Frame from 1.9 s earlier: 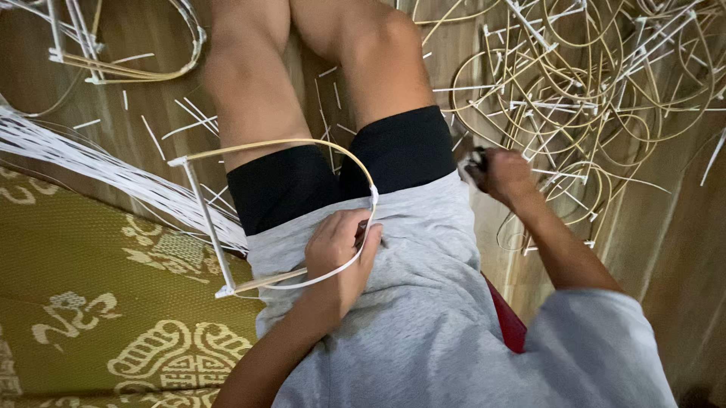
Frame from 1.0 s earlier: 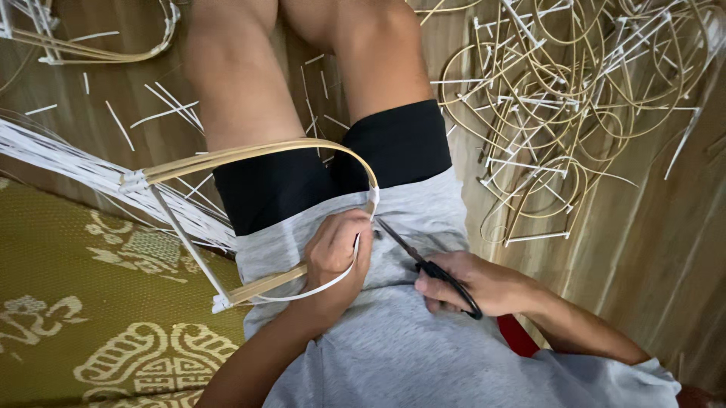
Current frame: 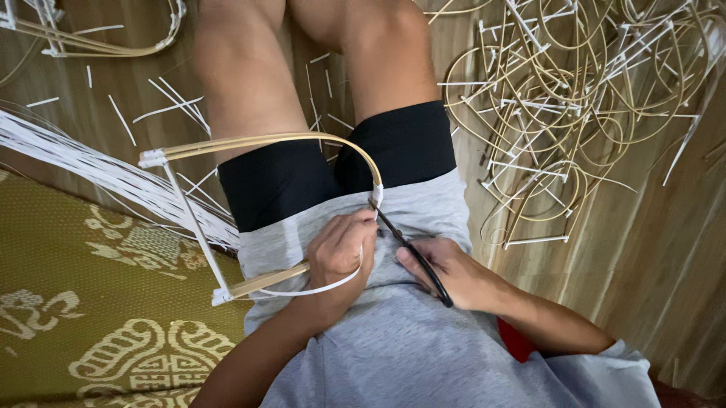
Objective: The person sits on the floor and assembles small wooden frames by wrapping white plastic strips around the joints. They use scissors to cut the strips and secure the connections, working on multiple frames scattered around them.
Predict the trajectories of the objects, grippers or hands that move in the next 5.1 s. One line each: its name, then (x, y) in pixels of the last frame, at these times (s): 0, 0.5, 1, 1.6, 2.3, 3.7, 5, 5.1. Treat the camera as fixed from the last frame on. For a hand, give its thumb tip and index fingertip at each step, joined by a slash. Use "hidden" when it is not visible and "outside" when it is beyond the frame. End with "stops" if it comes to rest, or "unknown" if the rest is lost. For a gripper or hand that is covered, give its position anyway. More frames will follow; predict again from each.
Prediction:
D-shaped wooden frame with white bindings: (378, 193) (374, 185) (374, 181) (390, 217) (397, 224) (399, 245) (387, 202) (383, 196)
black-handled scissors: (408, 248) (475, 175) (483, 196) (492, 222) (492, 222) (492, 222) hidden hidden
long white plastic strip: (335, 283) (321, 282) (285, 263) (307, 315) (303, 317) (323, 358) (358, 212) (367, 199)
left hand: (373, 225)/(372, 227) (365, 227)/(360, 225) (337, 244)/(346, 241) (368, 297)/(366, 296) (367, 287)/(360, 279) (377, 297)/(381, 298) (23, 346)/(38, 312) (54, 340)/(69, 305)
right hand: (400, 251)/(425, 279) (465, 181)/(465, 190) (448, 177)/(458, 174) (408, 289)/(391, 260) (382, 291)/(375, 287) (382, 284)/(368, 267) (585, 141)/(584, 134) (584, 139)/(587, 129)

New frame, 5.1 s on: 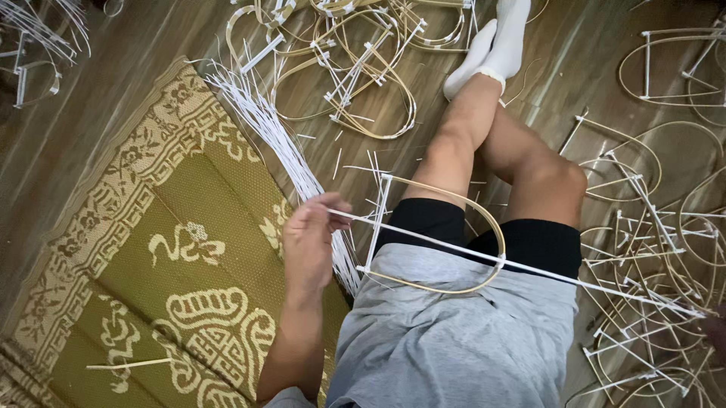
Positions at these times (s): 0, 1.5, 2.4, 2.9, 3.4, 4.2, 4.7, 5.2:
D-shaped wooden frame with white bindings: (500, 261) (509, 251) (503, 246) (506, 232) (513, 229) (530, 248) (534, 254) (538, 257)
long white plastic strip: (488, 257) (513, 299) (504, 246) (499, 237) (499, 245) (513, 290) (493, 286) (494, 287)
left hand: (320, 206)/(332, 199) (473, 293)/(472, 288) (456, 282)/(458, 303) (467, 272)/(470, 285) (476, 273)/(477, 281) (484, 280)/(473, 282) (476, 275)/(475, 279) (483, 279)/(476, 288)
right hand: (672, 330)/(676, 326) (527, 316)/(517, 300) (513, 236)/(510, 219) (509, 202)/(514, 196) (491, 203)/(493, 199) (522, 297)/(518, 297) (509, 295)/(516, 305) (510, 300)/(516, 311)

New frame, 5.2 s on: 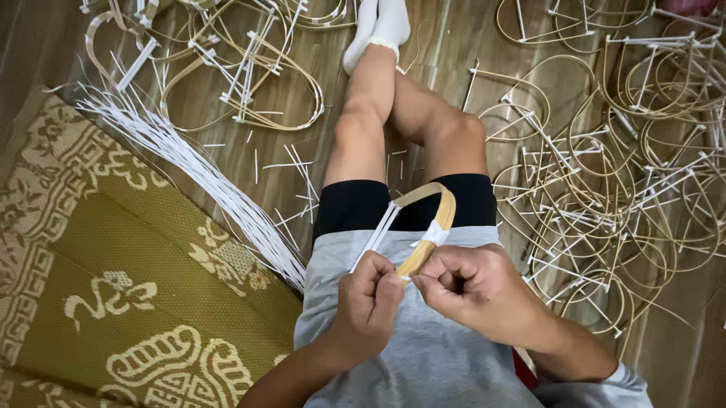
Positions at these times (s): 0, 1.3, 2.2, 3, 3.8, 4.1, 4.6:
D-shaped wooden frame with white bindings: (436, 233) (404, 220) (453, 268) (453, 268) (449, 190) (406, 195) (391, 202)
long white plastic strip: (406, 278) (384, 263) (392, 274) (392, 271) (377, 251) (286, 332) (314, 318)
left hand: (395, 273)/(393, 283) (357, 257)/(363, 275) (391, 286)/(392, 307) (388, 281)/(398, 300) (394, 267)/(405, 276) (367, 229)/(370, 243) (348, 234)/(355, 249)
right hand: (421, 286)/(430, 293) (419, 263)/(418, 261) (373, 247)/(378, 243) (376, 241)/(380, 236) (393, 273)/(386, 244) (382, 307)/(365, 293) (380, 278)/(368, 268)

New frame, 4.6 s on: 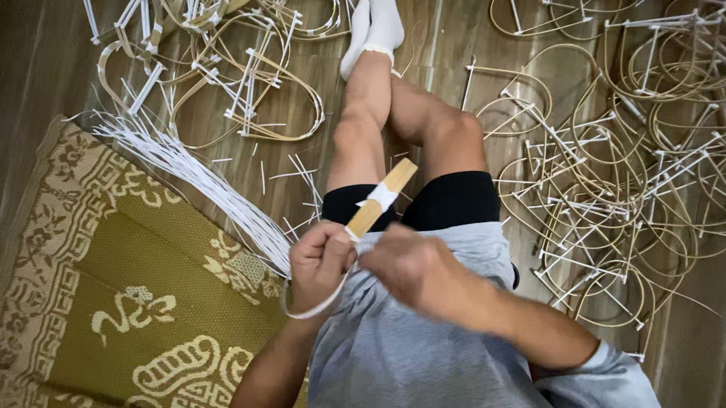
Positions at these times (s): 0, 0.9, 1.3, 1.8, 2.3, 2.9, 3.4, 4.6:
D-shaped wooden frame with white bindings: (382, 196) (370, 194) (378, 204) (432, 239) (393, 214) (362, 176) (350, 176) (367, 183)
long white plastic strip: (309, 314) (407, 273) (349, 241) (380, 255) (330, 248) (247, 196) (334, 318) (350, 236)
left hand: (342, 230)/(349, 245) (343, 238)/(346, 252) (352, 248)/(354, 261) (380, 279)/(383, 300) (349, 265)/(355, 270) (343, 228)/(342, 226) (339, 229)/(331, 237) (349, 237)/(331, 254)
right hand: (372, 273)/(358, 263) (558, 340)/(519, 286) (370, 263)/(368, 269) (356, 220)/(355, 223) (341, 231)/(334, 209) (368, 266)/(360, 259) (375, 282)/(366, 269) (364, 254)/(361, 241)

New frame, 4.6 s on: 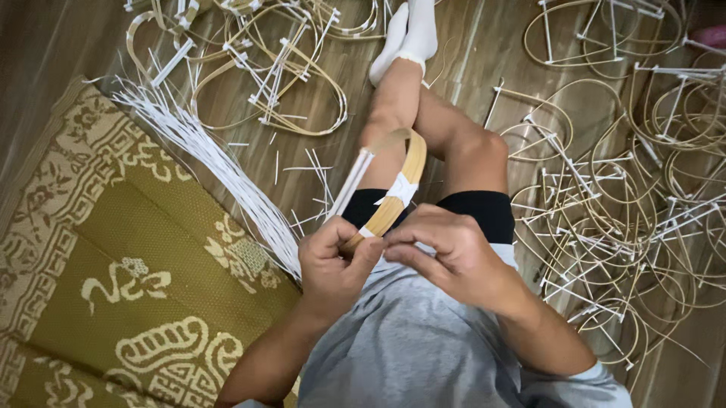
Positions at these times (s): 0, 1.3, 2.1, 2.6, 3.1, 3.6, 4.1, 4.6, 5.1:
D-shaped wooden frame with white bindings: (403, 189) (413, 172) (387, 180) (353, 160) (436, 198) (466, 227) (421, 157) (414, 159) (392, 172)
long white plastic strip: (380, 239) (338, 255) (344, 302) (498, 266) (406, 252) (370, 230) (396, 223) (500, 327) (475, 328)
left hand: (378, 239)/(357, 254) (388, 230)/(381, 230) (354, 235)/(350, 249) (327, 210)/(325, 225) (399, 252)/(385, 255) (398, 266)/(407, 276) (385, 209)/(390, 213) (381, 217)/(380, 201) (374, 231)/(361, 232)
right hand: (393, 259)/(391, 245) (395, 286)/(396, 269) (405, 263)/(396, 247) (582, 249)/(618, 184) (419, 265)/(417, 253) (409, 241)/(409, 218) (402, 294)/(397, 279) (380, 236)/(392, 246) (407, 246)/(412, 268)

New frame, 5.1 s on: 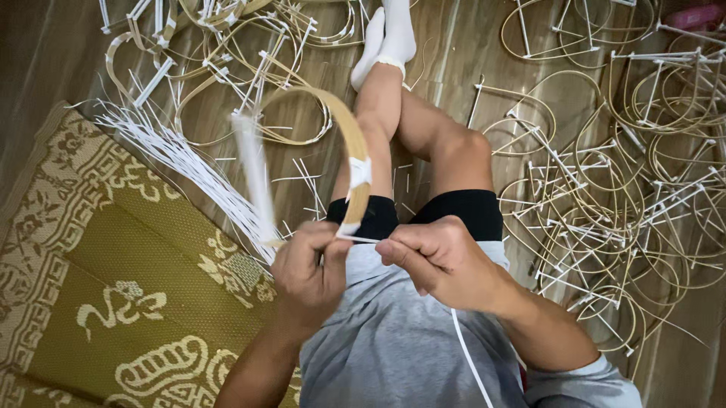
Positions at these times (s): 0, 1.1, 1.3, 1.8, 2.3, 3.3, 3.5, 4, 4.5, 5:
D-shaped wooden frame with white bindings: (360, 172) (371, 219) (359, 214) (354, 216) (278, 185) (376, 234) (375, 232) (379, 234) (383, 236) (383, 244)
long white plastic strip: (456, 323) (430, 327) (419, 321) (414, 323) (377, 227) (405, 298) (400, 282) (269, 293) (380, 279) (369, 279)
left hand: (348, 234)/(334, 237) (324, 261)/(327, 257) (312, 255)/(324, 249) (327, 258)/(323, 252) (293, 215)/(307, 218) (373, 276)/(376, 266) (308, 258)/(309, 254) (138, 321)/(153, 324) (363, 287)/(357, 285) (377, 302)/(375, 296)
right hand: (381, 246)/(390, 268) (354, 262)/(364, 281) (338, 249)/(347, 270) (337, 249)/(342, 268) (428, 210)/(412, 193) (391, 263)/(378, 258) (388, 262)/(378, 259) (386, 264)/(374, 263) (394, 265)/(382, 263) (395, 271)/(382, 267)

